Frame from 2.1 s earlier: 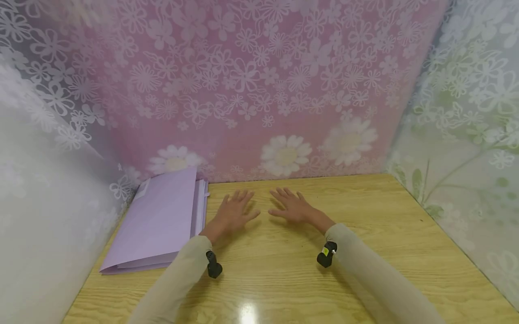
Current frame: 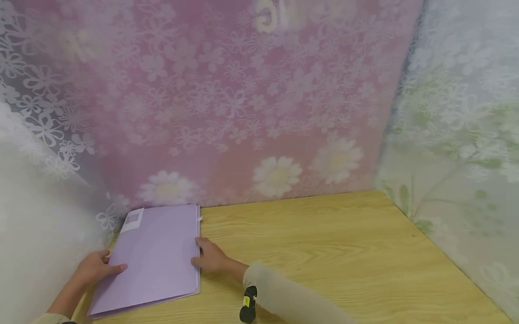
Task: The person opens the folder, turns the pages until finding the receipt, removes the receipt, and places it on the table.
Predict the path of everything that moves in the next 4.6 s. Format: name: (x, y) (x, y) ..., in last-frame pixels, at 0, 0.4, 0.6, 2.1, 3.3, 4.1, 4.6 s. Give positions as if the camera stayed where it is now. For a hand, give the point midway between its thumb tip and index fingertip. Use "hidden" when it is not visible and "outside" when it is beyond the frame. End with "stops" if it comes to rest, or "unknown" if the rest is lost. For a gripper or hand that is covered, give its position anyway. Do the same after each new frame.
purple folder: (156, 257) (171, 256) (185, 253) (260, 240) (261, 237) (259, 235) (259, 232)
right hand: (201, 247) (219, 237) (232, 236) (301, 235) (306, 247) stops

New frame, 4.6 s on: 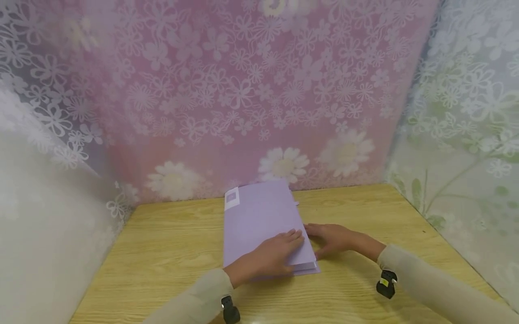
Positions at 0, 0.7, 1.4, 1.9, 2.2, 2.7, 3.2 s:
purple folder: (264, 225) (256, 227) (229, 235) (228, 236) (228, 237) (233, 237) (244, 236)
left hand: (303, 251) (286, 219) (206, 208) (155, 239) (160, 255) (174, 257) (186, 254)
right hand: (311, 241) (312, 242) (313, 243) (313, 242) (313, 241) (318, 241) (330, 243)

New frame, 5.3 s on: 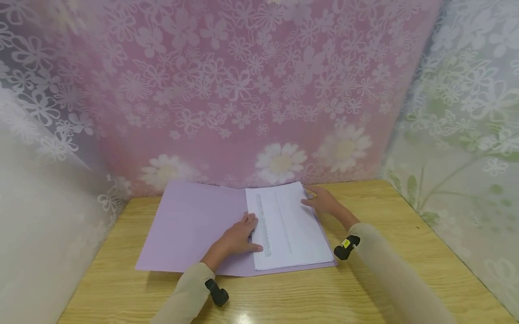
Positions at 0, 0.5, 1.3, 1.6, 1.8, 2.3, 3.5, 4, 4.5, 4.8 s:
white printed page: (285, 225) (285, 225) (285, 224) (285, 224) (285, 224) (286, 223) (279, 224) (266, 219) (246, 218) (233, 222)
left hand: (266, 232) (266, 232) (266, 232) (266, 232) (266, 232) (266, 232) (266, 226) (257, 198) (237, 207) (219, 216)
right hand: (308, 192) (304, 191) (303, 189) (304, 187) (303, 186) (307, 190) (297, 218) (280, 224) (271, 232) (266, 234)

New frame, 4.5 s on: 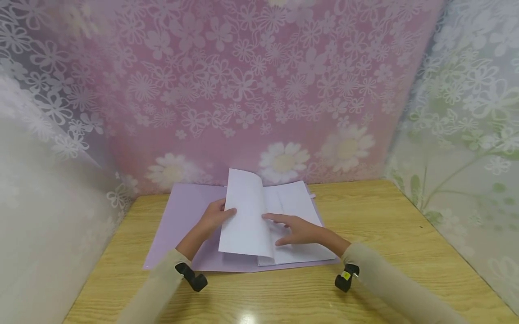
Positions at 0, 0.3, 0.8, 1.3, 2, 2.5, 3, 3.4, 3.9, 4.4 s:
white printed page: (249, 216) (237, 220) (230, 225) stops
white printed page: (292, 221) (292, 221) (292, 221) (292, 221) (292, 221) (292, 221) (285, 216) (289, 216) (287, 213) (282, 205)
left hand: (241, 205) (223, 214) (212, 220) (226, 226) stops
right hand: (274, 229) (269, 231) (261, 237) (260, 238) (277, 207) (301, 187) (306, 188) (304, 188) (305, 184) (306, 188)

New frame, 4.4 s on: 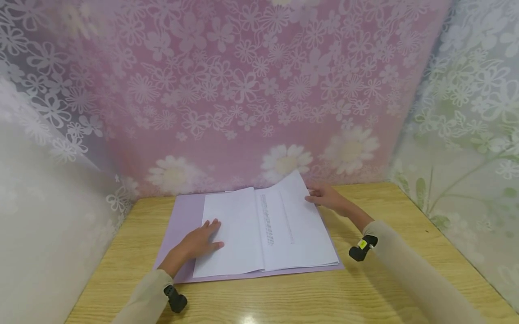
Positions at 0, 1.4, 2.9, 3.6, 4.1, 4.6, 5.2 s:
white printed page: (293, 222) (279, 222) (244, 228) (239, 227) (233, 229) stops
right hand: (309, 191) (293, 220) (277, 231) (269, 234) (264, 237) (260, 241) (260, 236)

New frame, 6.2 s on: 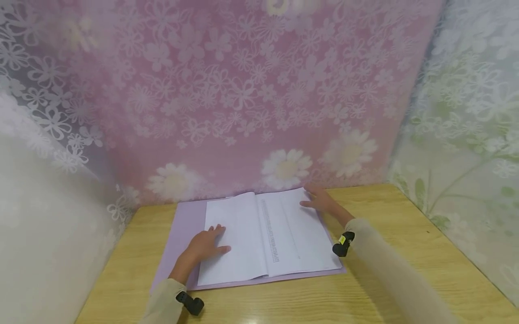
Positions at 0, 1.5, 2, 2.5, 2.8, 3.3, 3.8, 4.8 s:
white printed page: (295, 231) (294, 231) (293, 229) (292, 228) (290, 229) (282, 228) (276, 229) (247, 233)
right hand: (306, 193) (307, 193) (308, 193) (310, 204) (307, 213) (296, 225) (291, 233) (280, 240)

